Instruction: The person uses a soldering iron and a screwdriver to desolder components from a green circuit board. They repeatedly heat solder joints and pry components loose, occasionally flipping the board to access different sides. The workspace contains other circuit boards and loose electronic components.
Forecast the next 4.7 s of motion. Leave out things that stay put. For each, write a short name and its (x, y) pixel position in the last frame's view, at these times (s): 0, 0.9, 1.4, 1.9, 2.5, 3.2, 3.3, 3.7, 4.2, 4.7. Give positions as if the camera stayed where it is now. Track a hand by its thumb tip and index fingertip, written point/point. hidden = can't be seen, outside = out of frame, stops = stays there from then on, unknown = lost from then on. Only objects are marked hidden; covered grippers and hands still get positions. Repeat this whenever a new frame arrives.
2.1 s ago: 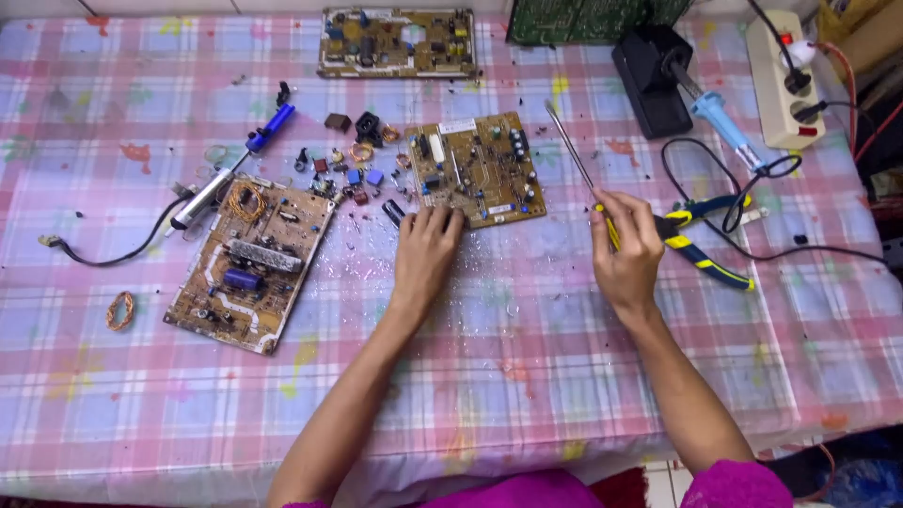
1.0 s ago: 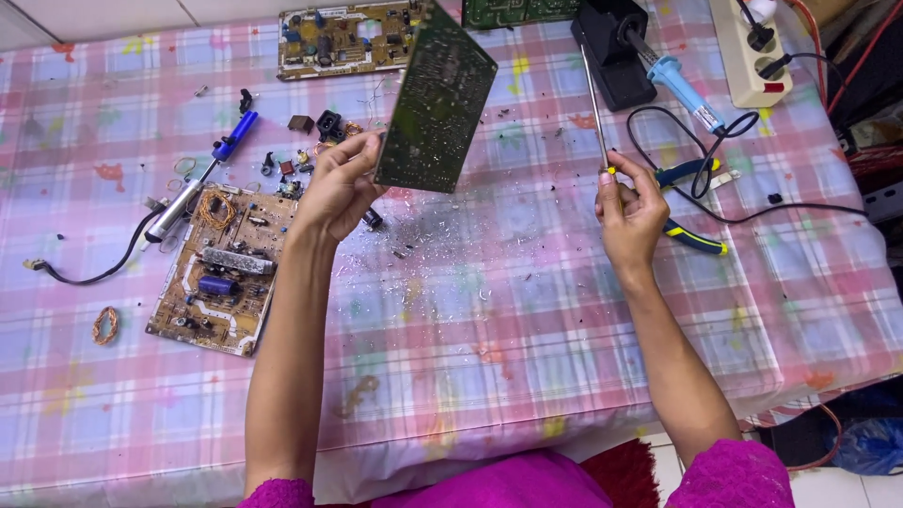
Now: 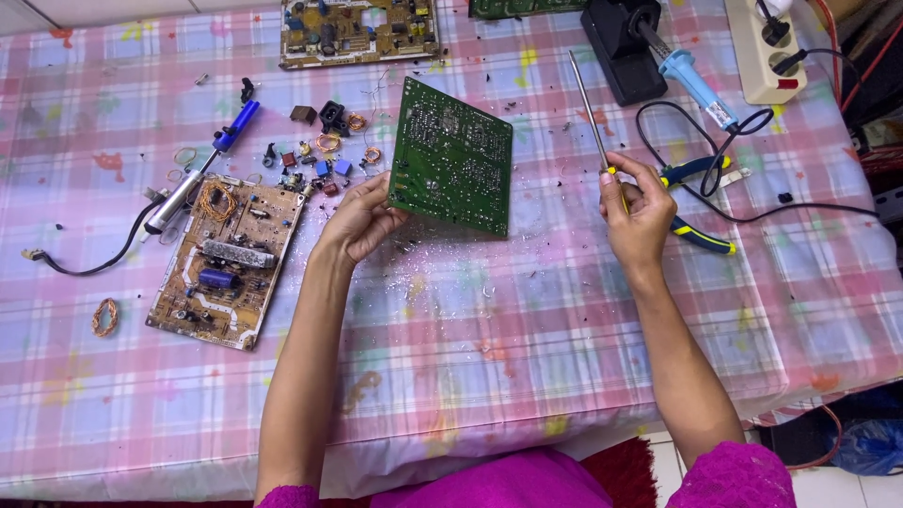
square green and tan circuit board: (451, 158) (548, 193) (454, 150) (457, 165) (467, 176) stops
yellow-handled screwdriver: (600, 143) (696, 136) (564, 183) (522, 168) (544, 156) (357, 180) (352, 171) (367, 175) (387, 188) (386, 187)
light blue soldering iron: (680, 68) (680, 68) (680, 68) (680, 68) (680, 68) (680, 68) (675, 66) (678, 97) (551, 168) (542, 168)
left hand: (393, 183)/(404, 173) (571, 230)/(561, 241) (388, 170)/(397, 160) (405, 216)/(399, 192) (426, 204)/(416, 168) (376, 165)/(368, 156) (355, 168)/(353, 163) (361, 179)/(342, 174) (390, 192)/(374, 182) (386, 192)/(369, 187)
right hand: (608, 174)/(611, 154) (704, 177)/(713, 155) (588, 207)/(575, 191) (546, 191)/(535, 179) (560, 177)/(553, 161) (666, 113)/(702, 111) (675, 83)/(707, 77) (705, 106)/(715, 99) (578, 154)/(578, 151) (566, 157)/(566, 155)

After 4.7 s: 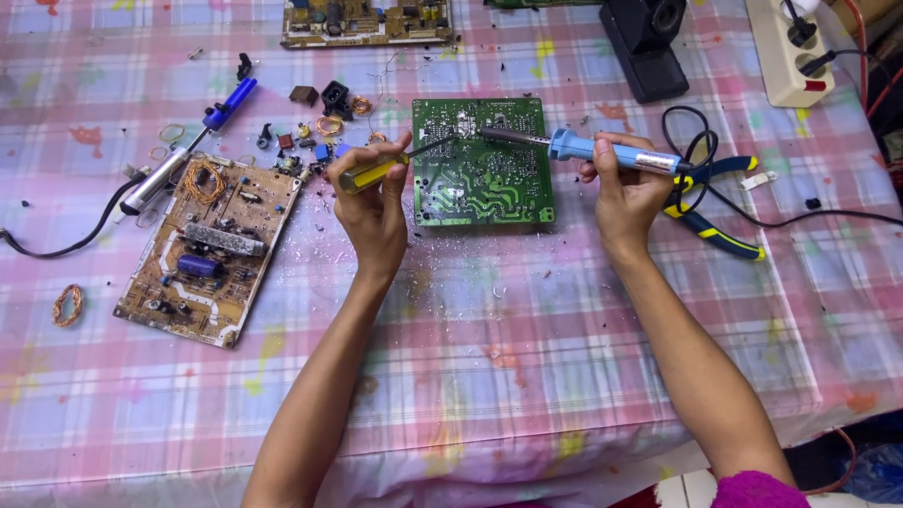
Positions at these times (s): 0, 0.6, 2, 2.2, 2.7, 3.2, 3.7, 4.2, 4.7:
light blue soldering iron: (574, 145) (551, 165) (577, 145) (579, 146) (582, 147) (582, 140) (582, 144) (585, 145) (577, 150)
left hand: (397, 165)/(378, 157) (403, 160)/(377, 155) (419, 168)/(401, 161) (424, 174)/(407, 168) (418, 168)/(397, 164) (410, 162)/(388, 158) (411, 165)/(389, 159) stops
right hand: (599, 137)/(597, 137) (551, 172)/(556, 170) (606, 138)/(604, 137) (606, 141)/(605, 140) (605, 143)/(602, 142) (611, 132)/(604, 141) (598, 133)/(597, 135) (607, 139)/(602, 134) (591, 147)/(592, 145)

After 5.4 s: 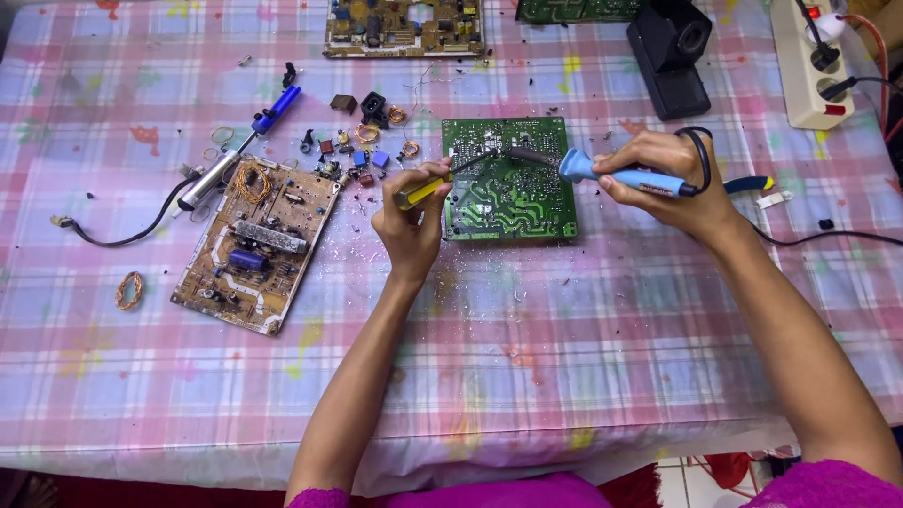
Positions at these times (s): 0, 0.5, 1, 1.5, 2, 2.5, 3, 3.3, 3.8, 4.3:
light blue soldering iron: (584, 167) (575, 187) (598, 167) (598, 166) (596, 166) (595, 167) (600, 156) (601, 155) (601, 164) (613, 160)
right hand: (595, 175)/(596, 170) (587, 209)/(586, 206) (626, 165)/(624, 158) (618, 161)/(620, 159) (616, 163)/(619, 159) (618, 163)/(618, 161) (624, 143)/(629, 148) (625, 144)/(629, 149) (622, 154)/(626, 156) (644, 153)/(645, 158)

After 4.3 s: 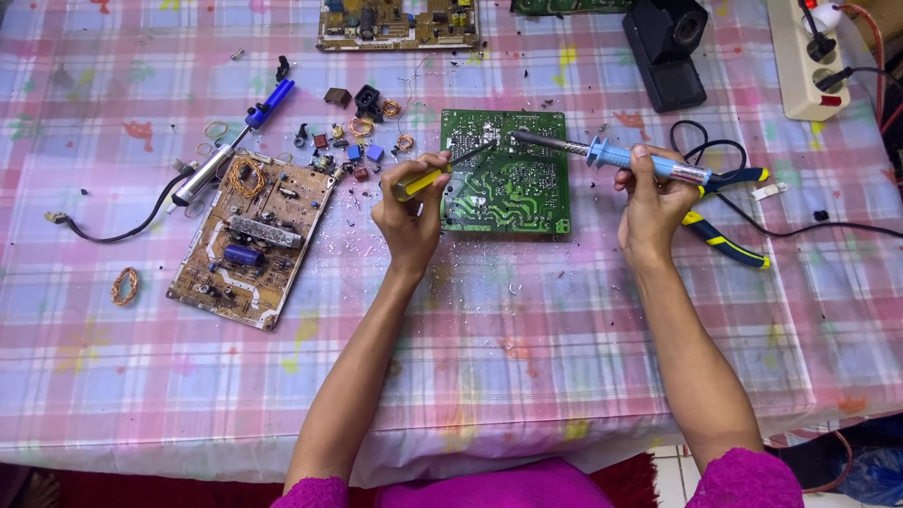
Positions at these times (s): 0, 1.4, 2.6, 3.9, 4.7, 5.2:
light blue soldering iron: (607, 152) (602, 158) (593, 150) (498, 68) (600, 133) (605, 149)
left hand: (442, 172)/(424, 167) (438, 167)/(420, 163) (469, 185)/(452, 178) stops
right hand: (637, 145)/(638, 150) (631, 149)/(633, 153) (615, 139)/(618, 147) (479, 48)/(504, 64) (618, 122)/(625, 123) (633, 142)/(636, 143)

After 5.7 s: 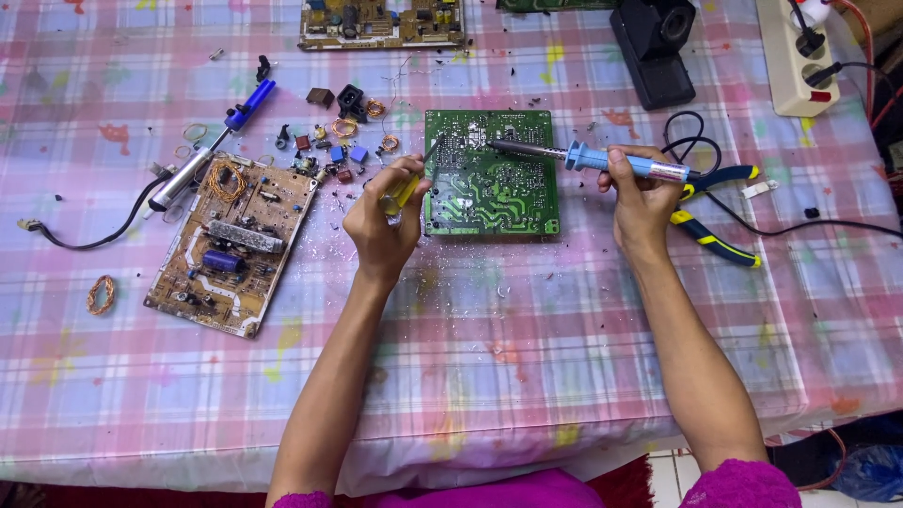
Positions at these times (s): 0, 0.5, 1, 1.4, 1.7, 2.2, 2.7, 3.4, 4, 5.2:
yellow-handled screwdriver: (418, 172) (418, 175) (436, 180) (438, 179) (437, 179) (438, 179) (437, 179) (438, 182) (437, 180) (444, 178)
light blue soldering iron: (587, 157) (585, 159) (584, 159) (586, 157) (586, 158) (586, 158) (586, 158) (532, 69) (592, 104) (589, 145)
left hand: (430, 178)/(410, 175) (428, 181)/(411, 178) (444, 189)/(428, 185) (445, 190)/(429, 183) (447, 190)/(428, 184) (448, 191)/(429, 185) (448, 190)/(429, 185) (447, 196)/(426, 182) (444, 193)/(429, 187) (452, 194)/(436, 190)
right hand: (612, 148)/(614, 148) (608, 148)/(612, 149) (608, 148)/(609, 149) (609, 147)/(611, 148) (610, 146)/(612, 149) (610, 148)/(612, 149) (610, 146)/(612, 149) (527, 50)/(534, 50) (608, 82)/(615, 99) (610, 131)/(612, 139)

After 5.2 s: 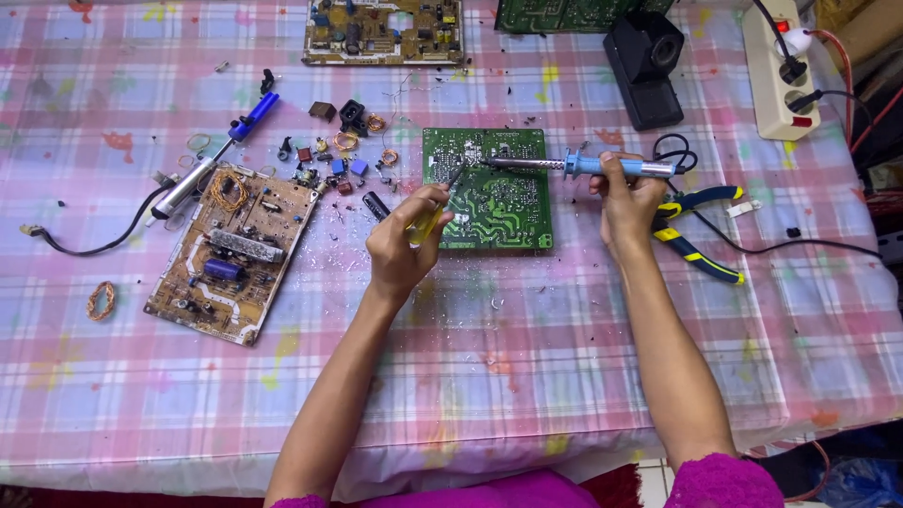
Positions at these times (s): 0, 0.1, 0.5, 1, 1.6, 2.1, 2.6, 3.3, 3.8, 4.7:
light blue soldering iron: (581, 165) (594, 160) (583, 165) (582, 165) (584, 165) (575, 169) (576, 168) (576, 169) (554, 136) (585, 161)
right hand: (602, 153)/(604, 160) (617, 152)/(616, 156) (607, 150)/(607, 158) (607, 153)/(608, 158) (610, 152)/(609, 159) (598, 160)/(597, 164) (602, 156)/(601, 163) (603, 158)/(601, 164) (559, 129)/(565, 125) (612, 149)/(611, 156)

